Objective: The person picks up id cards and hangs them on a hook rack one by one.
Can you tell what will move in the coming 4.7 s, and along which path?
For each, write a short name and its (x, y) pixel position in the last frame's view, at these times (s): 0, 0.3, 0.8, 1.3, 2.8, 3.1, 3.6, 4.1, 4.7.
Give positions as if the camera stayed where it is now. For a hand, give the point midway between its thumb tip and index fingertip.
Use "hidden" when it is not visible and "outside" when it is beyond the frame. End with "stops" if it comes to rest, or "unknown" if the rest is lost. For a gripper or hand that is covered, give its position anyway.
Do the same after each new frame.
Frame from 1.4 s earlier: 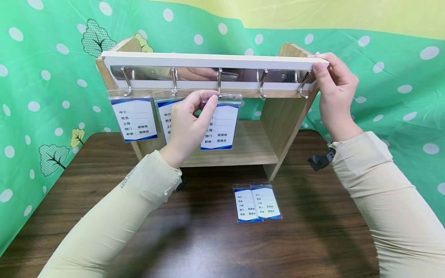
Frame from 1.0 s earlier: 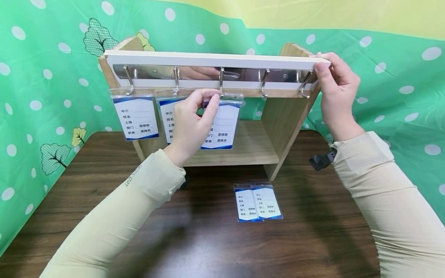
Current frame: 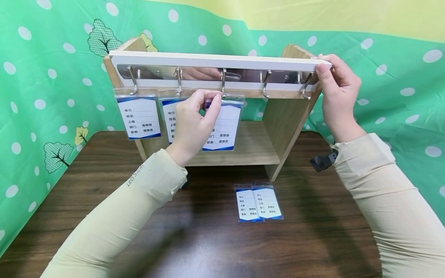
left hand: (227, 95) (227, 96) (226, 95) (227, 93) (224, 91) (224, 92) (222, 111) (227, 140) (233, 151)

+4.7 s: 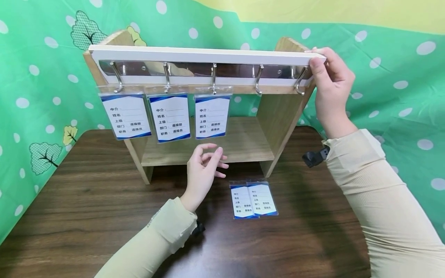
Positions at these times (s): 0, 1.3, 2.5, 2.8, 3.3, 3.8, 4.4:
blue and white ID card: (243, 201) (244, 201) (242, 209) (241, 208) (237, 198) (239, 186) (245, 166)
left hand: (226, 149) (248, 192) (243, 196) (241, 198) (241, 185) (246, 169) (252, 144)

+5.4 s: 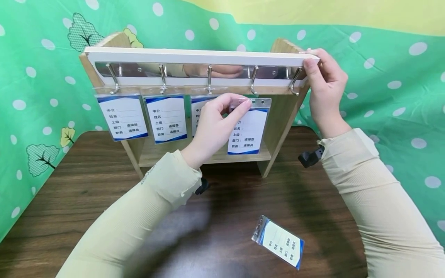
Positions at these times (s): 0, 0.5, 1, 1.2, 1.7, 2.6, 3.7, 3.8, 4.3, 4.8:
blue and white ID card: (248, 128) (251, 121) (250, 120) (250, 119) (248, 115) stops
left hand: (257, 103) (261, 91) (262, 87) (262, 87) (259, 85) (247, 125) (263, 180) (265, 185) (272, 209) (271, 226)

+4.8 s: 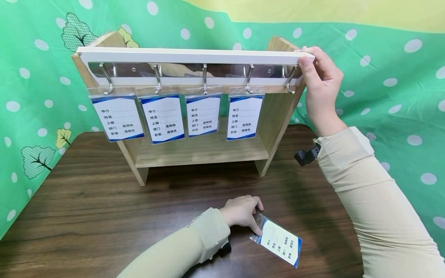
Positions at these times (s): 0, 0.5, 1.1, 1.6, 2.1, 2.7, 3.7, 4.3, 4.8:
blue and white ID card: (278, 240) (275, 235) (262, 231) (261, 232) (260, 229) (259, 229) (258, 206) (257, 194) (264, 183)
left hand: (269, 225) (266, 217) (258, 218) (257, 220) (256, 216) (258, 212) (268, 190) (270, 178) (279, 166)

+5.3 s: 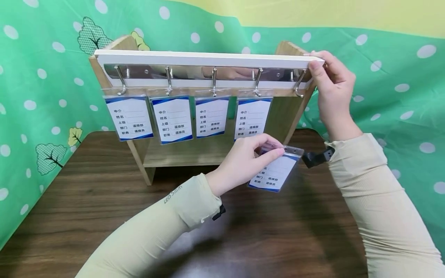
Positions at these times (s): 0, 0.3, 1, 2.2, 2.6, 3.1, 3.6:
blue and white ID card: (275, 168) (276, 157) (288, 132) (292, 117) (291, 114) stops
left hand: (290, 151) (291, 139) (301, 109) (306, 90) (302, 91) (282, 111) (266, 124)

